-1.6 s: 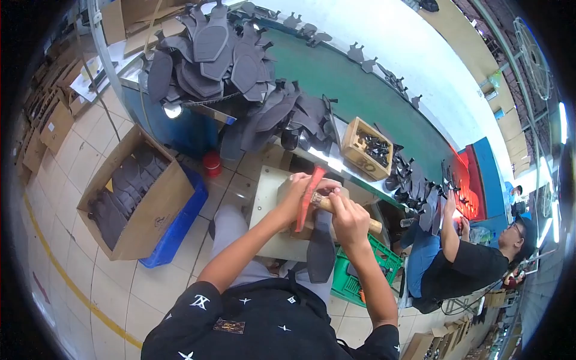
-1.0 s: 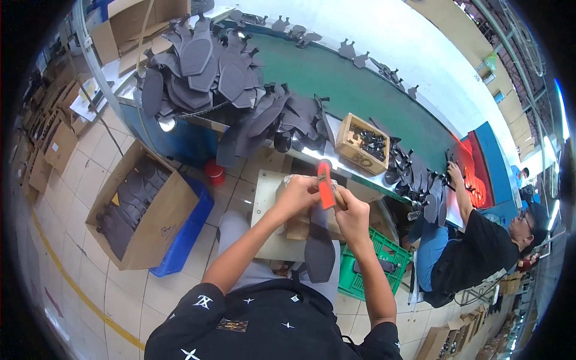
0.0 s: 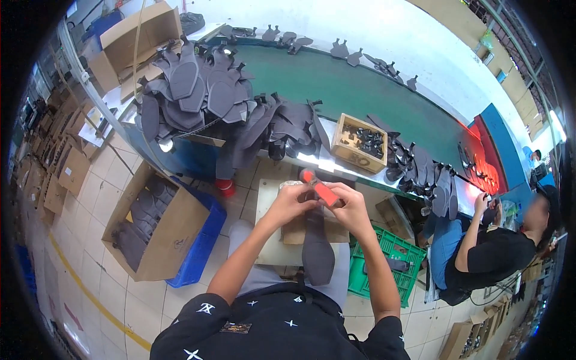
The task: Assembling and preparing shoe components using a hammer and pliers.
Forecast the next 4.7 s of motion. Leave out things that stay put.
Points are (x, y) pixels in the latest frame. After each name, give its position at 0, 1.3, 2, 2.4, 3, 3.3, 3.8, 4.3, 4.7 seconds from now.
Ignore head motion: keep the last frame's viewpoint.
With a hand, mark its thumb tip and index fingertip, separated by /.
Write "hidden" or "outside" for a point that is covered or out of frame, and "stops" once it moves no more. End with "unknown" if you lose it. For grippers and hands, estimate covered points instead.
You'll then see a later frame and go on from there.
red-headed hammer with wooden handle: (324, 192) (348, 204) (325, 224) (325, 224) (325, 224) (325, 224) (325, 224) (333, 233) (376, 297)
dark grey high-heel shoe sole: (317, 245) (319, 245) (323, 322) (331, 327) (319, 255) (288, 130) stops
dark grey high-heel shoe sole: hidden hidden hidden hidden hidden (402, 155) (408, 112) (326, 254) (340, 252)
left hand: (316, 204)/(320, 188) (318, 206)/(318, 189) (336, 300)/(338, 304) (346, 299)/(346, 312) (334, 262)/(335, 240) (274, 132)/(256, 114) (320, 165)/(310, 124) (324, 207)/(328, 186) (341, 150)/(338, 141)
right hand: (324, 202)/(323, 192) (345, 222)/(350, 211) (364, 281)/(327, 275) (369, 279)/(329, 289) (406, 219)/(397, 214) (393, 137)/(397, 136) (386, 122)/(378, 106) (338, 252)/(352, 249) (350, 297)/(350, 299)

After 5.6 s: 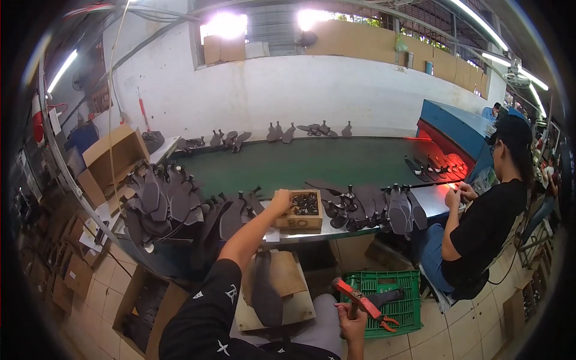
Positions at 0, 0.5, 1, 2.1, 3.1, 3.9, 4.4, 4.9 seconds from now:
red-headed hammer with wooden handle: (356, 303) (335, 244) (296, 240) (277, 259) (291, 257) (271, 273) stops
orange-handled pliers: (386, 322) (386, 322) (386, 322) (386, 322) (386, 322) (387, 322) (391, 324) (321, 310)
dark grey high-heel shoe sole: (265, 292) (265, 292) (266, 292) (273, 300) (273, 314) (282, 328) (293, 333) (278, 335)
small black heel tip: hidden (286, 250) (278, 251) hidden (278, 293) (292, 298) (301, 304) (286, 305)
left hand: (293, 204)/(289, 200) (282, 247)/(279, 253) (268, 256)/(263, 249) (273, 271)/(271, 262) (273, 300)/(279, 292) (294, 307)/(295, 311) (301, 313)/(296, 317) (285, 311)/(294, 319)
right hand: (340, 307)/(338, 307) (311, 260)/(311, 252) (282, 258)/(284, 253) (286, 283)/(288, 264) (301, 279)/(297, 258) (380, 332)/(389, 322) (386, 334)/(387, 329) (334, 323)/(321, 313)

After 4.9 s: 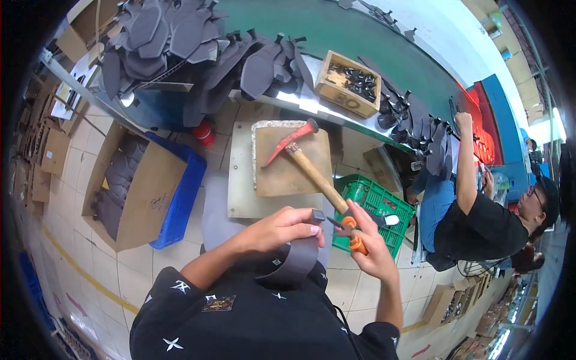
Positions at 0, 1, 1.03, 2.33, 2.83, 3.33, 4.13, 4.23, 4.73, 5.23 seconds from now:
orange-handled pliers: (350, 231) (352, 226) (353, 228) (348, 241) (346, 247) (345, 252) stops
dark grey high-heel shoe sole: (299, 259) (297, 260) (297, 260) (306, 283) (300, 288) (302, 290) (302, 286) stops
small black heel tip: (318, 216) (316, 217) (316, 216) (319, 234) (317, 239) (311, 238) (312, 233) stops
left hand: (318, 228)/(320, 237) (314, 231)/(316, 240) (314, 230)/(316, 238) (321, 250)/(324, 256) (318, 258)/(313, 266) (314, 257)/(316, 264) (314, 248)/(313, 258) (314, 248)/(313, 257) (314, 249)/(311, 258) (313, 250)/(308, 259)
right hand: (354, 249)/(346, 232) (364, 245)/(353, 231) (363, 245)/(352, 232) (363, 260)/(345, 245) (361, 266)/(344, 251) (357, 270)/(345, 255) (353, 270)/(345, 251) (352, 270)/(345, 252) (354, 268)/(348, 252) (352, 270)/(346, 257)

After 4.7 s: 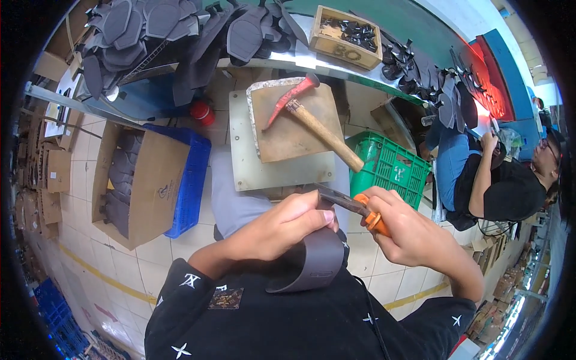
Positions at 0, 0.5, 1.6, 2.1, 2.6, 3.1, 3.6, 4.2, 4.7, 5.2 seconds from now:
orange-handled pliers: (364, 211) (363, 213) (383, 195) stops
dark grey high-heel shoe sole: (320, 258) (318, 259) (342, 268) (364, 268) (360, 273) (356, 267) (349, 260) (339, 272) (290, 200) (418, 156)
small black heel tip: (325, 195) (323, 194) (356, 213) (380, 220) (378, 226) (370, 217) (358, 206) (351, 225) (289, 140) hidden
left hand: (331, 214)/(328, 225) (329, 215)/(325, 226) (365, 230)/(360, 245) (385, 237)/(376, 252) (373, 244)/(374, 251) (367, 236)/(371, 243) (367, 220)/(366, 235) (345, 241)/(338, 235) (295, 157)/(303, 155) (411, 134)/(433, 111)
right hand: (377, 232)/(368, 215) (375, 234)/(367, 219) (388, 188)/(393, 186) (404, 220)/(357, 216) (412, 221)/(364, 229) (403, 212)/(357, 221) (370, 170)/(346, 138) (342, 231)/(331, 208) (331, 149)/(356, 117) (388, 191)/(383, 163)

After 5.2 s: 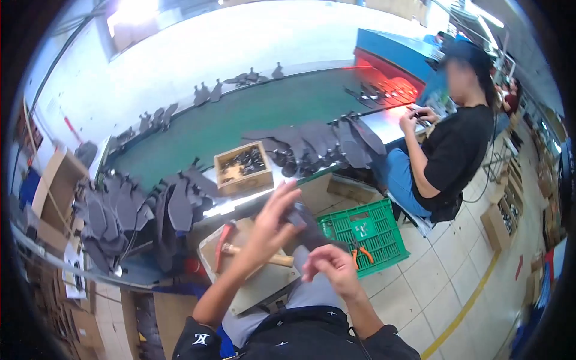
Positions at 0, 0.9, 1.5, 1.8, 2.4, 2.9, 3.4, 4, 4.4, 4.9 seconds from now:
red-headed hammer with wooden handle: (237, 251) (237, 251) (237, 251) (237, 251) (237, 251) (237, 251) (259, 258) (327, 272) (332, 254) (352, 269)
dark grey high-heel shoe sole: (312, 234) (250, 169) (290, 142) (294, 142) (260, 147) (218, 261) (187, 199) stops
left hand: (299, 223)/(301, 196) (197, 140)/(196, 135) (308, 156)/(295, 142) (305, 166)/(300, 155) (227, 182)/(233, 170) (174, 235)/(172, 226) (173, 169)/(160, 161) (290, 155)/(282, 155) (295, 158)/(287, 154) (291, 148)/(287, 145)
right hand: (313, 270)/(304, 251) (325, 209)/(327, 199) (332, 214)/(338, 203) (313, 245)/(320, 232) (305, 274)/(310, 269) (287, 241)/(283, 220) (288, 277)/(290, 265) (322, 284)/(321, 284) (328, 265)/(326, 261) (344, 278)/(341, 274)

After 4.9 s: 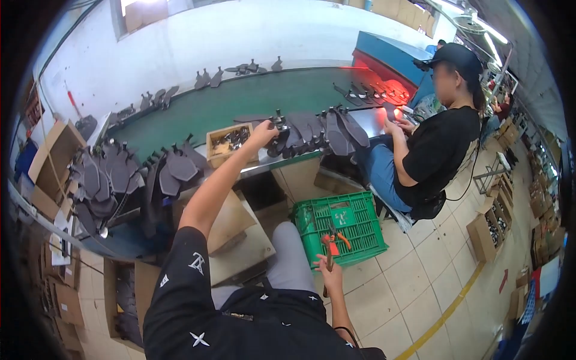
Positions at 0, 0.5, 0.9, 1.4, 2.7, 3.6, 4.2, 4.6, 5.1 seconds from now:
red-headed hammer with wooden handle: (328, 252) (319, 252) (310, 250) (310, 239) (307, 242) (332, 255) (340, 257) (316, 248) (165, 249)
dark grey high-heel shoe sole: (277, 138) (262, 135) (187, 160) (196, 200) (217, 236) (225, 243) stops
small black heel tip: hidden hidden hidden hidden hidden hidden (231, 130) (234, 192) (232, 245)
left hand: (278, 132)/(275, 129) (272, 129)/(275, 127) (191, 188)/(190, 183) (190, 245)/(187, 237) (211, 208)/(212, 199) (237, 148)/(231, 147) (228, 135)/(227, 131) (227, 194)/(233, 183) (223, 252)/(224, 242)
right hand: (320, 260)/(317, 257) (316, 261)/(312, 260) (311, 262)/(308, 261) (312, 255)/(310, 254) (311, 250)/(309, 255) (328, 260)/(326, 263) (332, 264)/(329, 268) (311, 248)/(312, 230) (239, 251)/(234, 236)

